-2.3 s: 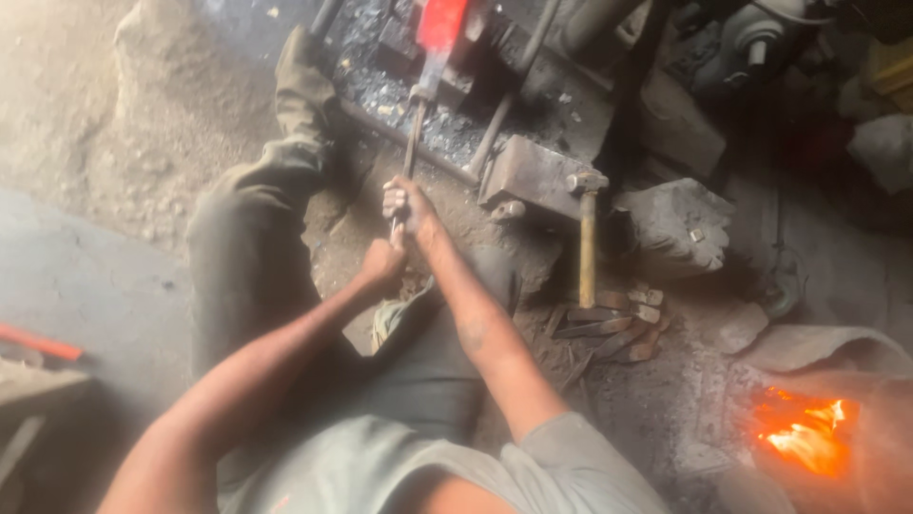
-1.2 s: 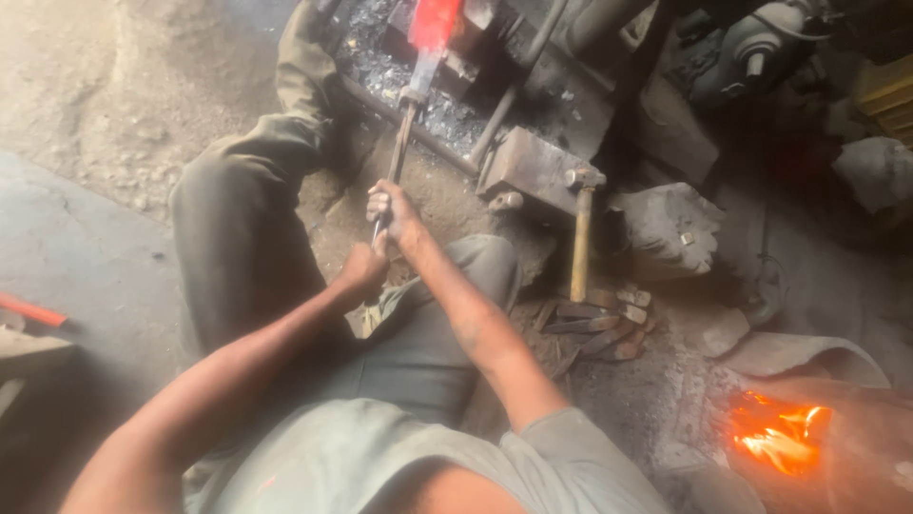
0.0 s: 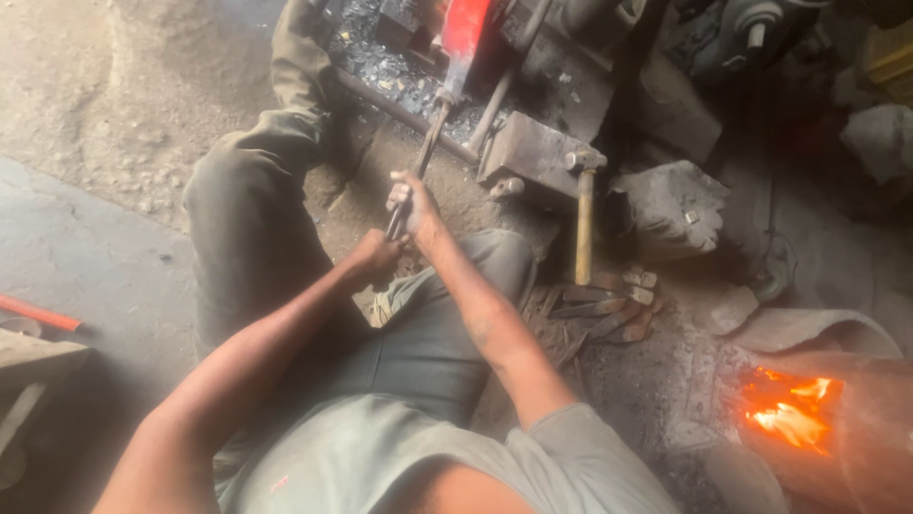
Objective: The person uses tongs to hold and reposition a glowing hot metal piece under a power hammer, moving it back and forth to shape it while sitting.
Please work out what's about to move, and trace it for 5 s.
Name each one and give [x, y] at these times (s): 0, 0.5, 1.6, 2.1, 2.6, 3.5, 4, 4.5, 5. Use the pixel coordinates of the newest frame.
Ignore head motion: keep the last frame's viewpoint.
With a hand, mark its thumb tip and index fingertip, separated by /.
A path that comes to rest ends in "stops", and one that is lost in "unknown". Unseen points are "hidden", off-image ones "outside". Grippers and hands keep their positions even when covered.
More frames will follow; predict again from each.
long metal tongs: [422, 161] [435, 157] [447, 129] [453, 121] [437, 108] [451, 96] [465, 91] [461, 82] [462, 76]
red-hot metal blade: [462, 34] [489, 33] [502, 16] [506, 8] outside outside outside outside outside
left hand: [406, 240]/[404, 262] [403, 236]/[403, 253] [423, 225]/[410, 230] [427, 191]/[427, 214] [428, 211]/[420, 228] [420, 197]/[413, 205] [439, 128]/[439, 172] [439, 121]/[435, 162] [439, 112]/[432, 154]
right hand: [397, 170]/[400, 176] [414, 163]/[424, 184] [435, 130]/[427, 135] [426, 126]/[434, 135] [415, 110]/[426, 126] [434, 100]/[442, 119] [443, 95]/[455, 111] [443, 89]/[437, 96] [442, 77]/[437, 85]

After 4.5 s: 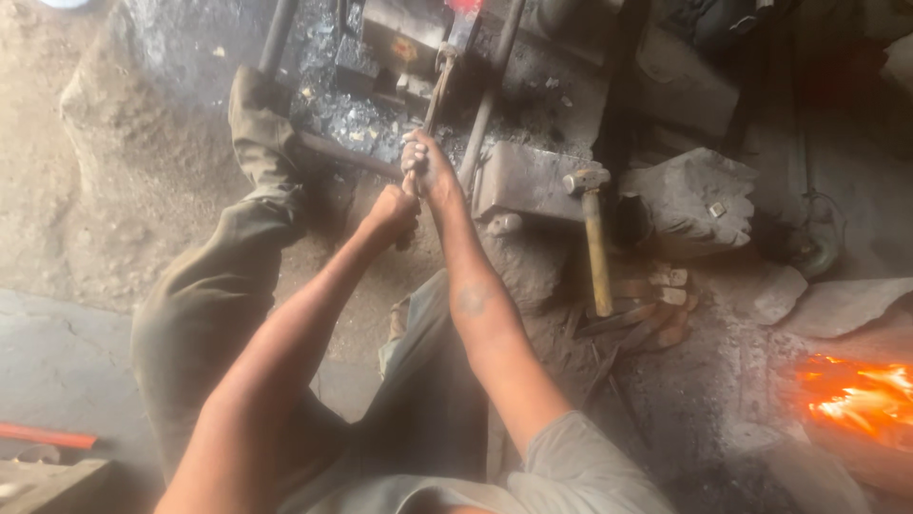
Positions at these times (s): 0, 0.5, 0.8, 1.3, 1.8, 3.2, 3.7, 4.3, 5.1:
long metal tongs: [429, 123] [429, 117] [431, 114] [432, 121] [420, 132] [425, 134] [421, 136] [432, 152] [419, 162]
red-hot metal blade: [464, 13] [471, 30] [476, 28] [479, 27] [471, 14] [456, 10] [444, 10] [459, 20] [434, 26]
left hand: [411, 170]/[415, 210] [408, 163]/[410, 204] [410, 159]/[410, 204] [407, 167]/[411, 209] [403, 182]/[407, 222] [409, 194]/[415, 232] [408, 200]/[415, 239] [417, 214]/[422, 253] [409, 225]/[416, 259]
right hand: [414, 130]/[409, 137] [410, 119]/[407, 127] [414, 120]/[410, 130] [407, 127]/[411, 135] [403, 135]/[400, 145] [405, 149]/[408, 156] [403, 154]/[404, 162] [412, 170]/[415, 177] [401, 181]/[404, 187]

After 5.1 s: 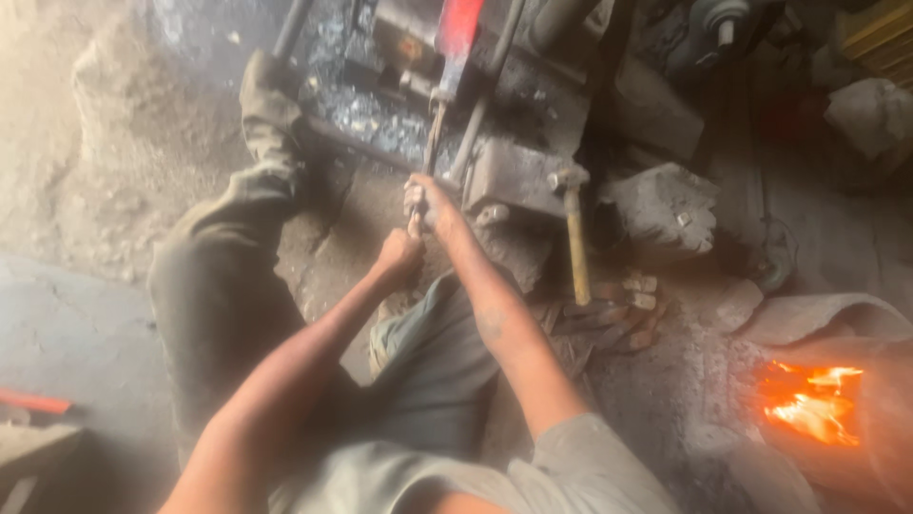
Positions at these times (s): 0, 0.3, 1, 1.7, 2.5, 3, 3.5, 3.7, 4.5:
long metal tongs: [429, 160] [441, 167] [431, 171] [433, 151] [439, 127] [439, 118] [441, 110] [452, 115] [450, 131]
red-hot metal blade: [456, 33] [474, 42] [454, 43] [456, 39] [461, 30] [459, 27] [462, 14] [491, 7] [495, 15]
left hand: [416, 218]/[419, 252] [423, 225]/[426, 262] [420, 227]/[424, 267] [420, 207]/[421, 242] [427, 179]/[429, 218] [427, 168]/[429, 207] [429, 161]/[430, 202] [432, 161]/[429, 201] [433, 185]/[433, 222]
right hand: [409, 177]/[411, 183] [421, 183]/[424, 190] [414, 191]/[417, 195] [414, 171]/[419, 174] [420, 145]/[428, 150] [419, 137]/[429, 140] [420, 135]/[434, 139] [429, 123]/[435, 134] [425, 145]/[430, 153]

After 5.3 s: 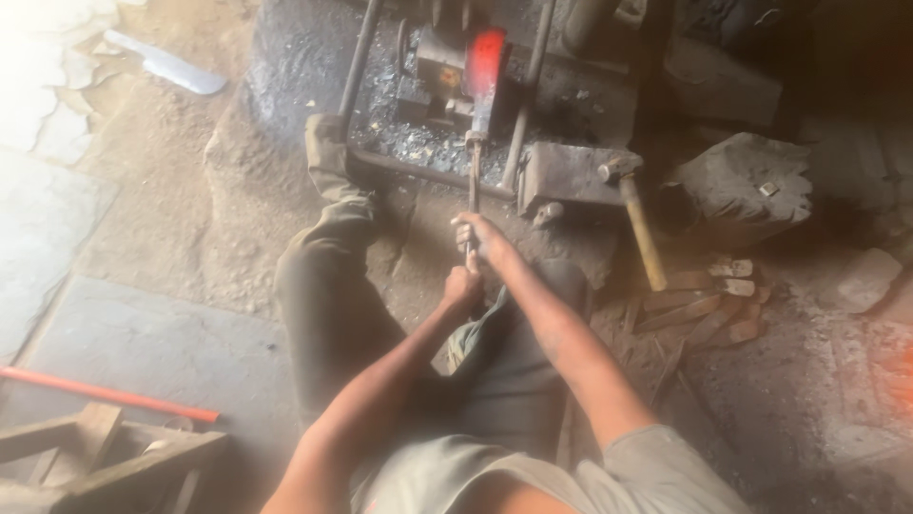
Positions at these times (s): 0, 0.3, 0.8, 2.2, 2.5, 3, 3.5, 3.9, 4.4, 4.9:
long metal tongs: [474, 197] [483, 217] [494, 255] [451, 158] [449, 141] [458, 144] [454, 168] [450, 178] stops
red-hot metal blade: [485, 71] [489, 90] [500, 128] [454, 41] [444, 26] [457, 29] [451, 45] [452, 58] stops
left hand: [473, 254]/[480, 286] [484, 279]/[492, 306] [503, 337]/[505, 353] [453, 232]/[450, 249] [458, 221]/[456, 229] [462, 225]/[462, 234] [462, 245]/[458, 258] [458, 260]/[457, 273] [456, 268]/[457, 276] [456, 273]/[460, 280]
right hand: [455, 215]/[456, 220] [485, 224]/[472, 224] [487, 256]/[498, 264] [438, 171]/[447, 186] [436, 161]/[448, 177] [450, 175]/[455, 188] [444, 195]/[448, 208] [443, 212]/[444, 225] [431, 204]/[438, 225] [434, 206]/[439, 229]

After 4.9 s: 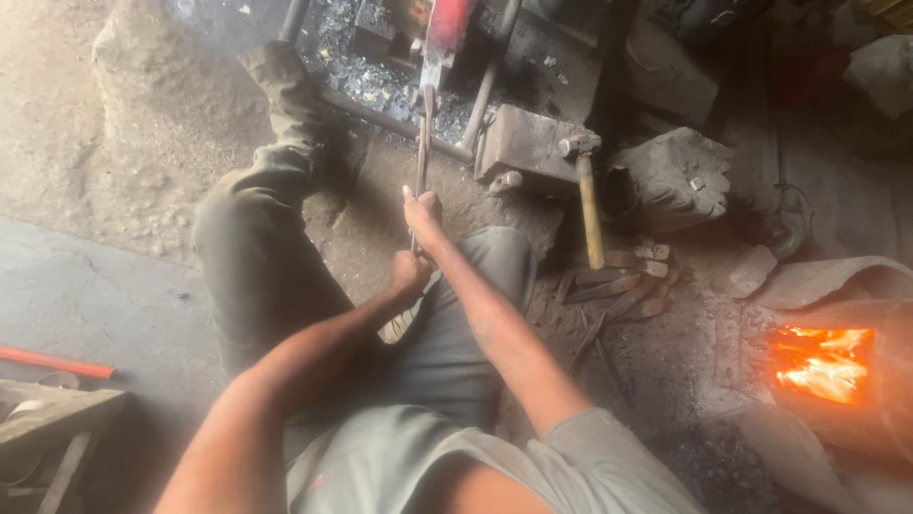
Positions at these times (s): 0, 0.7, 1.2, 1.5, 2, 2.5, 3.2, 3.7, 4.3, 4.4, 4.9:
long metal tongs: [422, 163] [424, 140] [417, 159] [403, 176] [401, 172] [390, 171] [388, 180] [388, 175] stops
red-hot metal blade: [445, 29] [448, 5] [436, 18] [432, 31] [434, 37] [410, 37] [412, 37] [418, 34] [415, 36] [409, 30] [403, 44]
left hand: [421, 260]/[424, 267] [429, 232]/[430, 245] [418, 253]/[422, 261] [403, 274]/[408, 283] [397, 275]/[398, 284] [401, 281]/[395, 294] [397, 277]/[388, 285] [392, 277]/[386, 288] [393, 271]/[389, 282] stops
right hand: [405, 187]/[408, 212] [409, 162]/[415, 184] [401, 182]/[404, 205] [391, 206]/[389, 227] [387, 207]/[388, 224] [380, 212]/[384, 232] [374, 210]/[379, 228] stops

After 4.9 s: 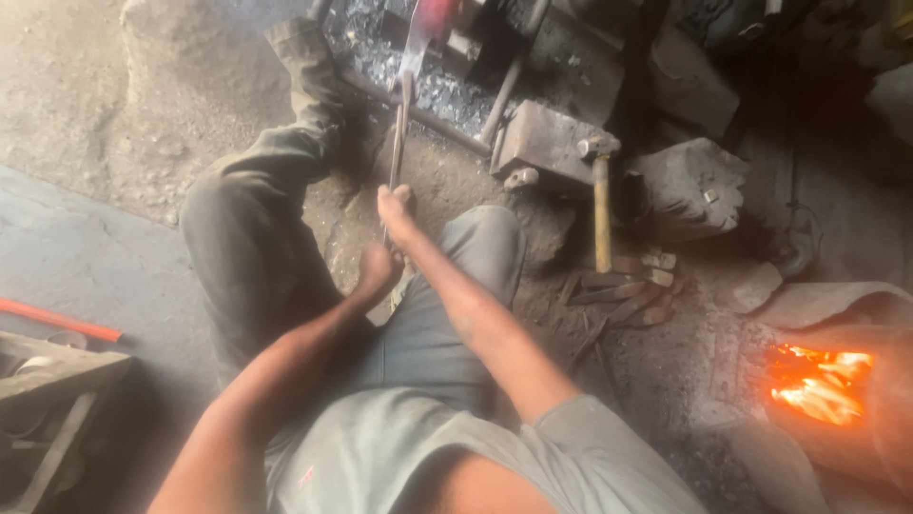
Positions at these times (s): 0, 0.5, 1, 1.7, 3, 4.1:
long metal tongs: [398, 148] [397, 144] [391, 143] [400, 144] [405, 134] [409, 126]
red-hot metal blade: [429, 21] [425, 23] [417, 22] [435, 9] outside outside
left hand: [399, 251]/[394, 256] [397, 252]/[390, 261] [395, 248]/[390, 258] [399, 245]/[397, 256] [407, 233]/[406, 240] [414, 224]/[409, 234]
right hand: [385, 188]/[386, 207] [383, 185]/[388, 200] [380, 182]/[381, 202] [387, 181]/[387, 199] [393, 167]/[393, 183] [398, 159]/[397, 174]

